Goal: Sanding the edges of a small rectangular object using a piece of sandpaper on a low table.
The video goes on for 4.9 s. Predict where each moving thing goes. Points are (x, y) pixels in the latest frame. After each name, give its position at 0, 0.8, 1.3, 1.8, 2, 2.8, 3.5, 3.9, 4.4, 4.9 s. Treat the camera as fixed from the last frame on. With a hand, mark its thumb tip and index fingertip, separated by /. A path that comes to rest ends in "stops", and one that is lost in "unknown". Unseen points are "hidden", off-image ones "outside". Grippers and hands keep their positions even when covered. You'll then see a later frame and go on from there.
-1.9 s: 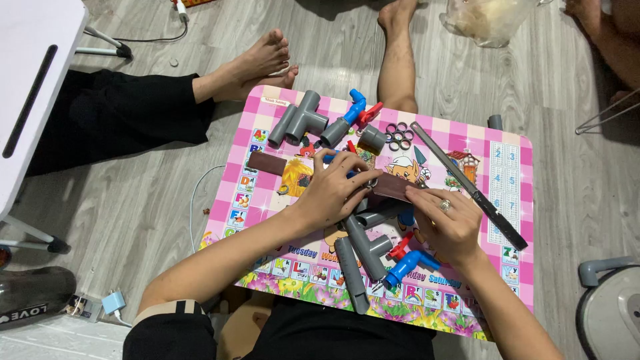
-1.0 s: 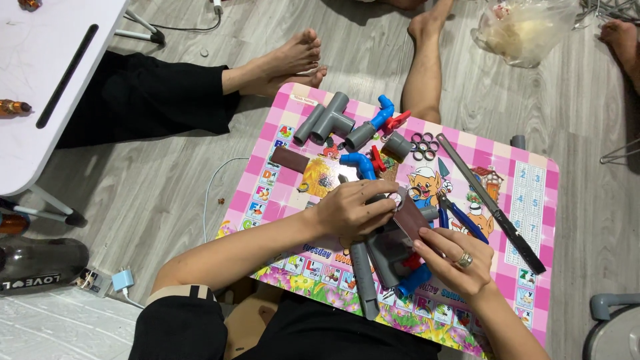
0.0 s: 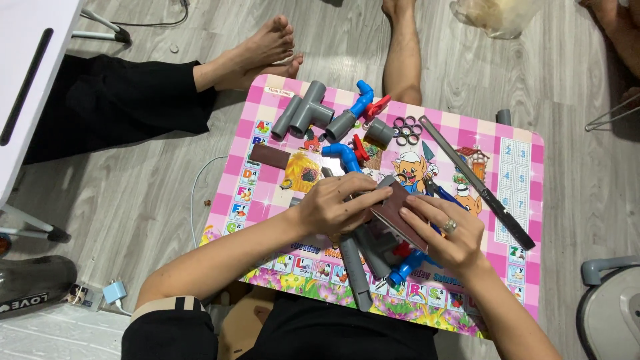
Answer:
large folded brown sandpaper: (399, 212) (391, 222) (402, 218) (401, 217) (403, 214) (401, 219) (396, 234) (400, 220) stops
left hand: (373, 202)/(390, 190) (374, 207)/(388, 189) (373, 207)/(383, 193) (372, 212)/(380, 196) (372, 214)/(380, 196) (370, 213)/(382, 199) (365, 221)/(380, 204) (365, 214)/(379, 202) stops
right hand: (403, 230)/(399, 211) (408, 229)/(397, 221) (404, 242)/(411, 214) (409, 250)/(412, 211) (404, 238)/(409, 206) (413, 233)/(408, 212) (413, 243)/(402, 230) (418, 229)/(409, 214) (417, 226)/(410, 214) (416, 222)/(402, 211)

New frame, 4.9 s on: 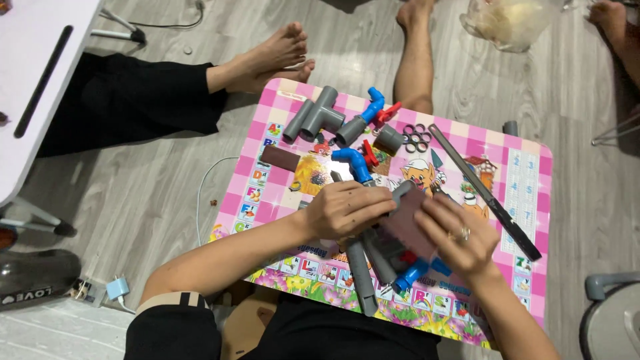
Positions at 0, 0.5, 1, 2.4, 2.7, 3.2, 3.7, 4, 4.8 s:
large folded brown sandpaper: (411, 220) (417, 210) (433, 202) (416, 213) (417, 215) (417, 216) (414, 223) stops
small gray cut PVC piece: (398, 193) (394, 184) (387, 185) (389, 185) (392, 185) (396, 187) (400, 194) stops
left hand: (379, 217)/(394, 205) (387, 207)/(394, 192) (385, 198)/(387, 182) (385, 200)/(388, 187) (387, 200)/(390, 187) (389, 199)/(393, 189) (387, 207)/(396, 194) stops
right hand: (426, 227)/(412, 216) (427, 230)/(423, 208) (442, 213)/(443, 195) (425, 224)/(415, 207) (433, 223)/(417, 208) (442, 224)/(419, 211) (430, 231)/(409, 224) stops

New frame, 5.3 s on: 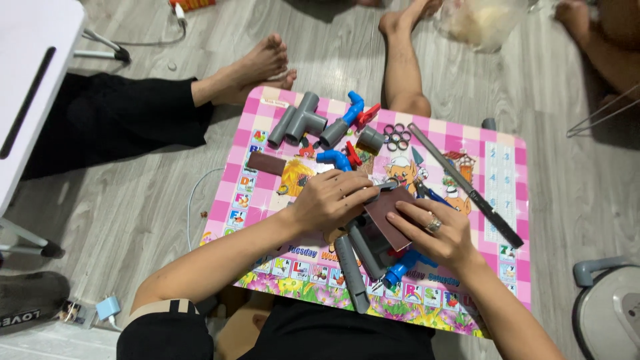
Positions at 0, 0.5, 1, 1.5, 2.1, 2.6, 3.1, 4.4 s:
small gray cut PVC piece: (381, 188) (378, 192) (368, 187) (366, 185) (361, 184) (354, 181) (360, 182) (364, 192)
left hand: (368, 198)/(378, 189) (368, 207)/(380, 202) (360, 201)/(376, 202) (365, 202)/(376, 203) (364, 198)/(377, 199) (356, 188)/(364, 186) (363, 192)/(373, 188) (368, 201)/(367, 196)
right hand: (408, 226)/(389, 216) (412, 231)/(390, 220) (408, 226)/(398, 223) (408, 223)/(407, 227) (406, 226)/(406, 230) (410, 229)/(412, 233) (407, 228)/(407, 232) (423, 220)/(414, 223)

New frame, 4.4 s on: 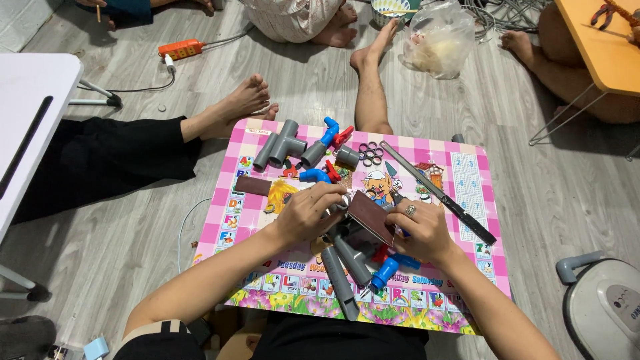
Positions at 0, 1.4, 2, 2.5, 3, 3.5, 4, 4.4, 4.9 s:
right hand: (396, 222)/(388, 224) (384, 228)/(370, 217) (382, 228)/(370, 215) (388, 226)/(371, 217) (387, 222)/(368, 213) (392, 216)/(378, 205) (381, 225)/(373, 211) (382, 228)/(369, 220) (386, 226)/(367, 219)

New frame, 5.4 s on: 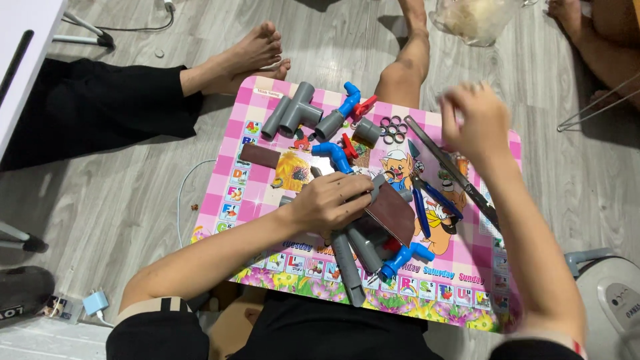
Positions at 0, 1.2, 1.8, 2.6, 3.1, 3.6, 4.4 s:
right hand: (441, 100)/(444, 104) (410, 69)/(422, 71) (408, 71)/(422, 74) (407, 71)/(422, 75) (408, 70)/(417, 66) (412, 70)/(420, 67) (446, 55)/(447, 61)

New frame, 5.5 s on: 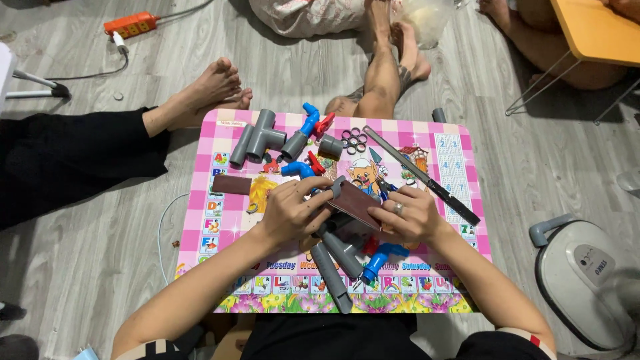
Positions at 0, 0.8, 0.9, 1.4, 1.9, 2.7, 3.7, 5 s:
large folded brown sandpaper: (357, 204) (357, 209) (357, 211) (354, 212) (355, 217) (361, 216) stops
small gray cut PVC piece: (336, 187) (339, 192) (339, 193) (338, 193) (342, 200) (343, 199) stops
left hand: (332, 201)/(333, 195) (332, 204)/(336, 198) (332, 204)/(336, 197) (330, 209)/(333, 203) (334, 218)/(338, 211) stops
right hand: (370, 226)/(371, 212) (380, 219)/(363, 215) (380, 219)/(362, 216) (368, 225)/(354, 219) (365, 226)/(348, 219) (363, 216)/(355, 208) stops

